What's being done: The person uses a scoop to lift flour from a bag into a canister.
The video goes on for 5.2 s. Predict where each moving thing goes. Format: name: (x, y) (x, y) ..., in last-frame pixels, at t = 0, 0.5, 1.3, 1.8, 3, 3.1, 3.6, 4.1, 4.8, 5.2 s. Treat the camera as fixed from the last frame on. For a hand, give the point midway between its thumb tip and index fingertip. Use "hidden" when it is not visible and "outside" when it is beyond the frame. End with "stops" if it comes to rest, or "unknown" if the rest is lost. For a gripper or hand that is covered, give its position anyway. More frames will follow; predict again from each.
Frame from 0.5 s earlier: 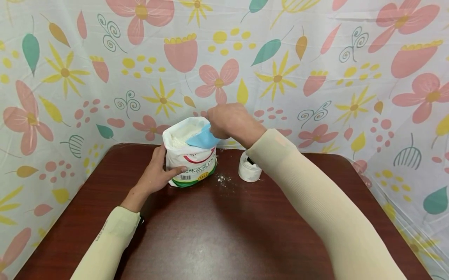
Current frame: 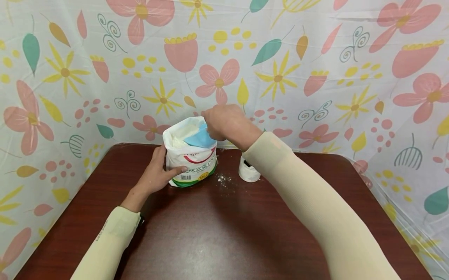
right hand: (215, 123) (215, 125) (217, 132) (218, 133) (221, 135) (220, 136) (219, 135) (219, 135) (223, 135) (230, 136)

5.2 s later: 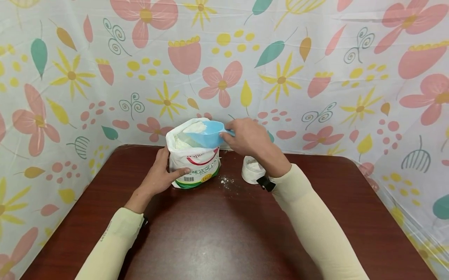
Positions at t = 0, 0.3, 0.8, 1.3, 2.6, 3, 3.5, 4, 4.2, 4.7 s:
light blue plastic scoop: (208, 135) (213, 134) (230, 133) (249, 138) (281, 152) (282, 157) (280, 162) stops
right hand: (232, 138) (236, 135) (256, 137) (277, 146) (310, 162) (310, 166) (308, 168) (307, 168) (305, 167) (305, 165)

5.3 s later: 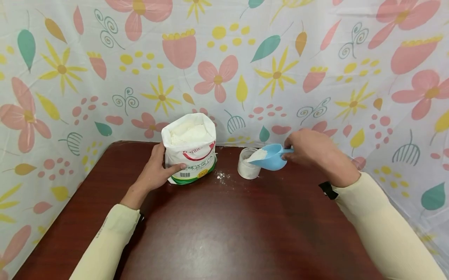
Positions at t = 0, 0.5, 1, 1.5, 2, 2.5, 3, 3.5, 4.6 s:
right hand: (291, 158) (289, 154) (285, 149) (287, 149) (285, 144) (281, 142) (283, 141) stops

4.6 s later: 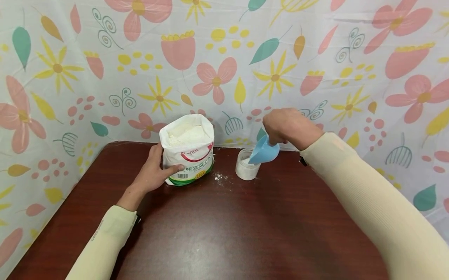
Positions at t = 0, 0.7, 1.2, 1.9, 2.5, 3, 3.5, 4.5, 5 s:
light blue plastic scoop: (265, 151) (268, 149) (270, 145) (265, 133) (251, 127) (240, 125) (229, 127) (216, 133) (215, 135)
right hand: (284, 144) (289, 142) (293, 138) (291, 128) (283, 122) (274, 118) (254, 118) (238, 127) (237, 130)

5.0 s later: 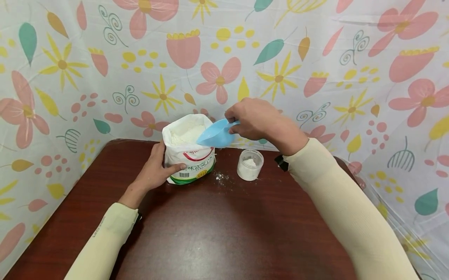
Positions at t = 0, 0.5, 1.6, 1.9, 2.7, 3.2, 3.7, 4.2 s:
light blue plastic scoop: (219, 135) (217, 135) (210, 137) (208, 137) (207, 136) (205, 135) (202, 134) (200, 134)
right hand: (241, 130) (238, 131) (232, 129) (232, 128) (227, 129) (225, 129) (214, 122) (215, 124)

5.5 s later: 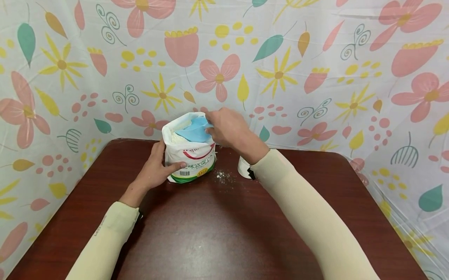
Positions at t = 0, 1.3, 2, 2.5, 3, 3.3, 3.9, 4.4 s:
light blue plastic scoop: (196, 131) (197, 130) (202, 129) (207, 127) (215, 124) (221, 125) (238, 126) (254, 131)
right hand: (211, 122) (219, 131) (228, 129) (232, 126) (241, 123) (249, 125) (268, 129) (283, 135)

